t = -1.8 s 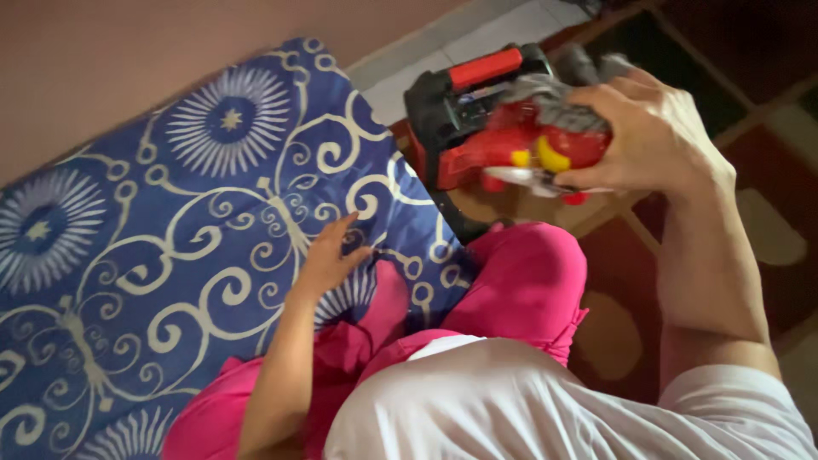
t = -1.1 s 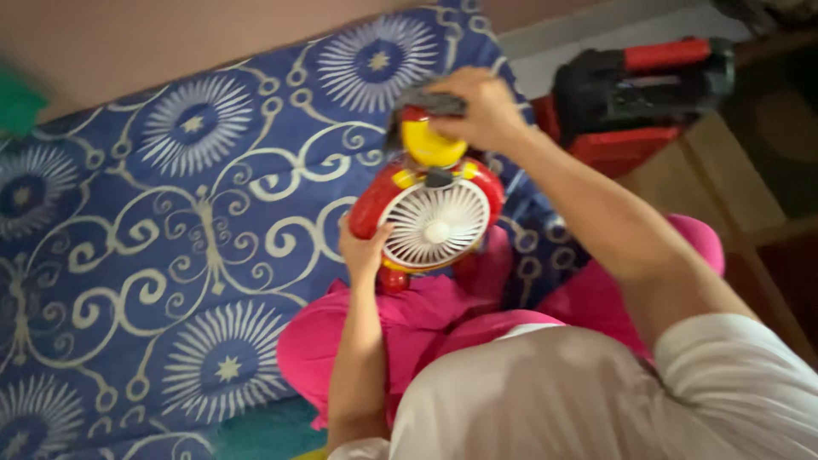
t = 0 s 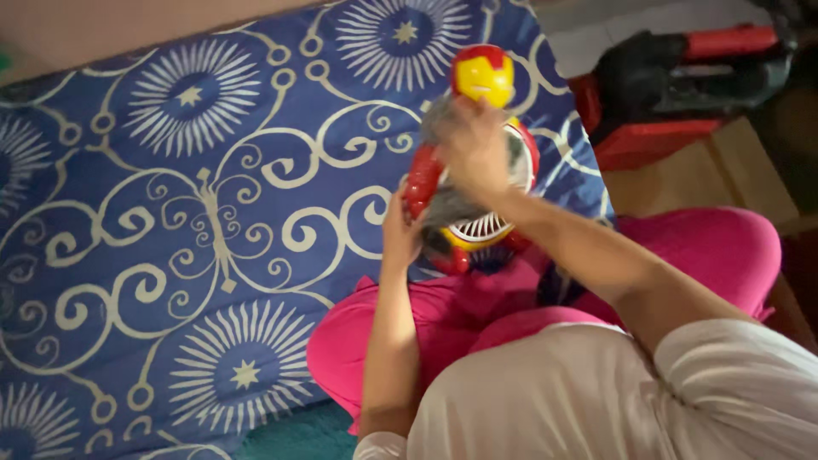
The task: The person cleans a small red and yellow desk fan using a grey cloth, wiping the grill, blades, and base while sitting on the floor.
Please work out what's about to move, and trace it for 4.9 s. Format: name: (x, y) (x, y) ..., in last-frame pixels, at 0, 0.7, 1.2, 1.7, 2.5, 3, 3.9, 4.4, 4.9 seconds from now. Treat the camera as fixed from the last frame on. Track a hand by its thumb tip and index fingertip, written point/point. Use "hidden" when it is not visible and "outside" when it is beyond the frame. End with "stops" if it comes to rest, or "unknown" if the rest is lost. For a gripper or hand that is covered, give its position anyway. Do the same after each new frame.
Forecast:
red and yellow Iron Man desk fan: (476, 185) (464, 200) (446, 152) (465, 167) (486, 185) (474, 160) (469, 170) (457, 227) (434, 219)
grey cloth: (463, 172) (529, 204) (491, 132) (516, 151) (482, 202) (425, 126) (490, 194) (374, 182) (357, 169)
left hand: (428, 210)/(408, 182) (408, 222)/(399, 194) (401, 148)/(393, 126) (471, 160)/(436, 125) (481, 177)/(463, 131) (345, 160)/(364, 107) (493, 150)/(480, 149) (471, 275)/(465, 237) (448, 289)/(438, 270)
right hand: (444, 150)/(440, 133) (518, 135)/(501, 138) (484, 130)/(478, 110) (514, 170)/(514, 123) (436, 151)/(422, 140) (448, 191)/(438, 162) (480, 214)/(474, 190) (393, 196)/(389, 185) (396, 186)/(390, 183)

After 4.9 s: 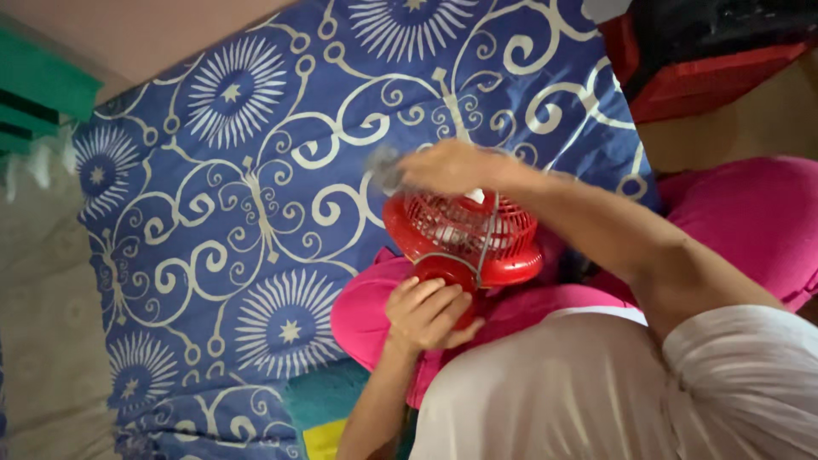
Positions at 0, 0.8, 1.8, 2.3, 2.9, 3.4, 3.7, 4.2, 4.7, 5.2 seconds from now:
red and yellow Iron Man desk fan: (460, 240) (467, 245) (440, 224) (434, 231) (463, 175) (482, 205) (478, 236) (455, 207) (463, 211) (456, 208)
grey cloth: (386, 170) (431, 160) (433, 186) (445, 172) (396, 184) (544, 177) (485, 179) (454, 210) (454, 171) (501, 203)
left hand: (480, 313)/(466, 299) (480, 310)/(462, 290) (411, 234)/(383, 219) (408, 228)/(403, 212) (316, 198)/(365, 145) (489, 203)/(457, 161) (424, 197)/(394, 174) (346, 226)/(344, 218) (362, 221)/(345, 213) (375, 219)/(372, 207)
right hand: (428, 184)/(422, 178) (436, 167)/(443, 172) (435, 245)/(442, 215) (452, 182)/(464, 146) (446, 228)/(422, 221) (564, 171)/(552, 142) (503, 191)/(480, 153) (455, 274)/(431, 260) (419, 212)/(406, 186) (496, 259)/(484, 239)

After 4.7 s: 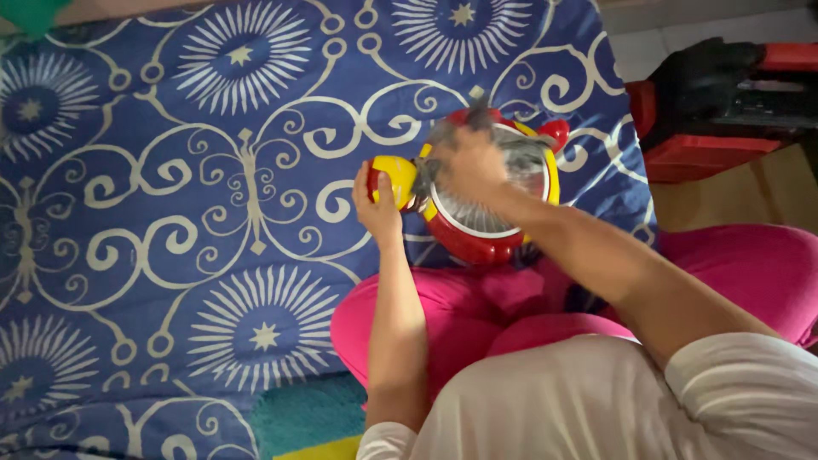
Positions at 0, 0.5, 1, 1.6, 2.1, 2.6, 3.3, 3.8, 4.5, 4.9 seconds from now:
red and yellow Iron Man desk fan: (481, 189) (480, 181) (475, 183) (486, 188) (489, 190) (494, 205) (481, 145) (488, 198) (499, 228) (507, 206)
grey cloth: (486, 147) (526, 182) (505, 192) (456, 234) (525, 188) (475, 115) (610, 118) (572, 177) (470, 166) (436, 180)
left hand: (382, 174)/(365, 163) (398, 174)/(398, 161) (422, 187)/(408, 176) (392, 173)/(367, 178) (396, 170)/(380, 173) (393, 179)/(382, 172) (338, 176)/(345, 153) (382, 200)/(381, 193) (403, 194)/(405, 176) (356, 187)/(378, 173)
right hand: (441, 178)/(435, 151) (507, 236)/(502, 213) (509, 210)/(517, 183) (466, 282)/(436, 265) (537, 195)/(530, 170) (462, 130)/(478, 106) (640, 93)/(618, 91) (561, 153)/(564, 133) (470, 180)/(455, 158) (408, 245)/(391, 223)

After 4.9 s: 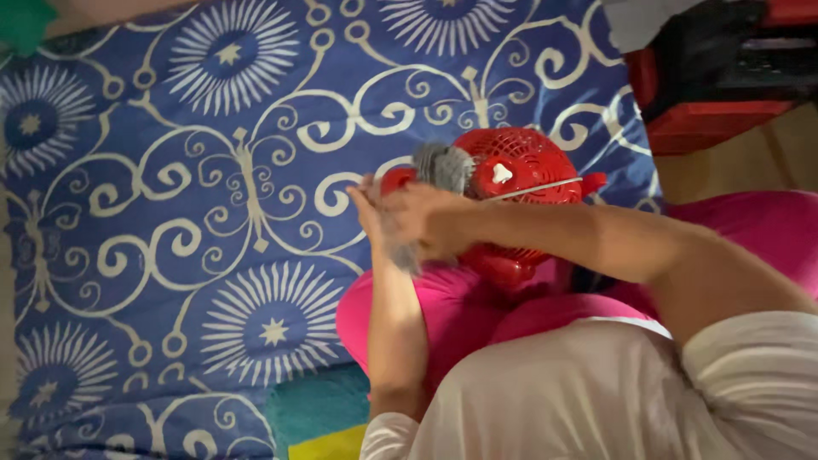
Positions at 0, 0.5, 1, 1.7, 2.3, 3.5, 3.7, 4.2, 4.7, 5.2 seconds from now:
red and yellow Iron Man desk fan: (505, 198) (506, 197) (510, 212) (510, 210) (500, 223) (492, 178) (495, 185) (465, 137) (439, 196) (466, 177)
grey cloth: (435, 179) (420, 217) (421, 193) (390, 171) (423, 182) (466, 109) (486, 122) (442, 126) (518, 138) (552, 126)
left hand: (349, 189)/(371, 172) (371, 186)/(393, 169) (372, 187)/(397, 172) (352, 205)/(389, 175) (395, 182)/(403, 181) (446, 191)/(419, 154) (443, 197)/(419, 162) (381, 142)/(355, 125) (350, 180)/(337, 162) (385, 197)/(356, 175)
right hand: (410, 248)/(391, 226) (432, 235)/(418, 189) (428, 214)/(416, 175) (406, 212)/(388, 189) (420, 207)/(412, 184) (466, 176)/(456, 156) (500, 118)/(498, 106) (444, 189)/(438, 157) (534, 134)/(519, 134) (538, 155)/(531, 147)

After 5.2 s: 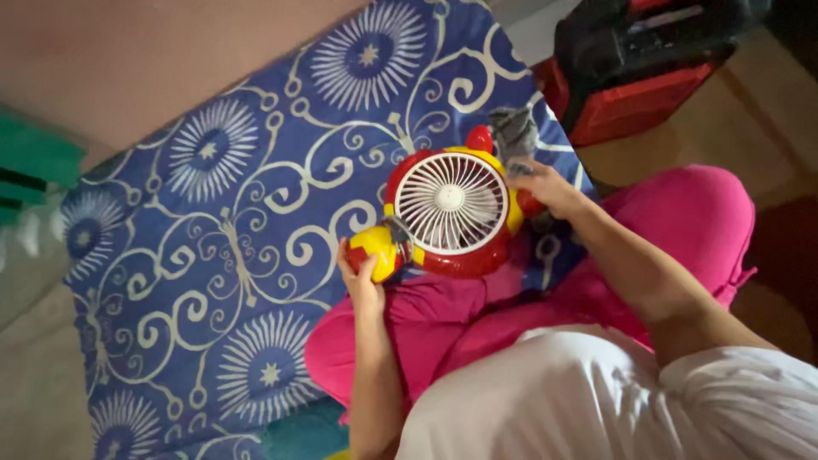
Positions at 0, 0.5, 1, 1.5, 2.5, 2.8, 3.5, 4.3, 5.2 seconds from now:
red and yellow Iron Man desk fan: (445, 212) (446, 212) (452, 225) (463, 232) (475, 231) (467, 232) (460, 232) (459, 221) (458, 220)
grey cloth: (516, 143) (425, 224) (474, 173) (455, 159) (403, 237) (403, 171) (450, 163) (528, 167) (518, 192)
left hand: (372, 249)/(346, 233) (378, 225)/(397, 201) (355, 242)/(351, 237) (373, 250)/(368, 243) (340, 270)/(371, 242) (371, 245)/(367, 236) (388, 248)/(374, 241) (385, 244)/(371, 238) (383, 236)/(370, 231)
right hand: (511, 173)/(501, 168) (425, 271)/(410, 235) (468, 202)/(458, 184) (431, 189)/(431, 164) (404, 271)/(378, 244) (422, 186)/(406, 166) (444, 203)/(437, 189) (523, 158)/(509, 167) (504, 239)/(499, 188)

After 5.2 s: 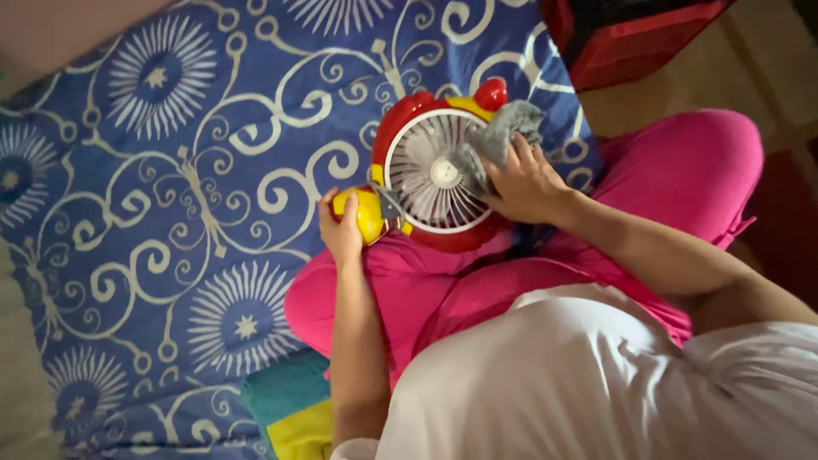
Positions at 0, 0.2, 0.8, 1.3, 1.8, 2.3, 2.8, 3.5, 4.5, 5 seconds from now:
red and yellow Iron Man desk fan: (432, 174) (439, 175) (437, 178) (433, 182) (438, 180) (433, 184) (434, 178) (534, 87) (534, 178) (497, 192)
grey cloth: (498, 143) (476, 202) (475, 190) (353, 163) (361, 149) (472, 100) (520, 136) (555, 99) (498, 117) (470, 114)
left hand: (350, 191)/(336, 186) (354, 195)/(339, 189) (355, 199)/(339, 192) (350, 203)/(334, 194) (351, 203)/(337, 195) (350, 202)/(335, 193) (351, 202)/(335, 193) (541, 43)/outside (539, 235)/(525, 211) (494, 234)/(454, 225)
right hand: (482, 195)/(478, 138) (498, 225)/(474, 212) (495, 218)/(481, 199) (364, 188)/(358, 181) (368, 175)/(368, 164) (464, 104)/(482, 87) (514, 129)/(500, 129) (562, 61)/(540, 69) (510, 125)/(493, 108) (482, 110)/(468, 109)

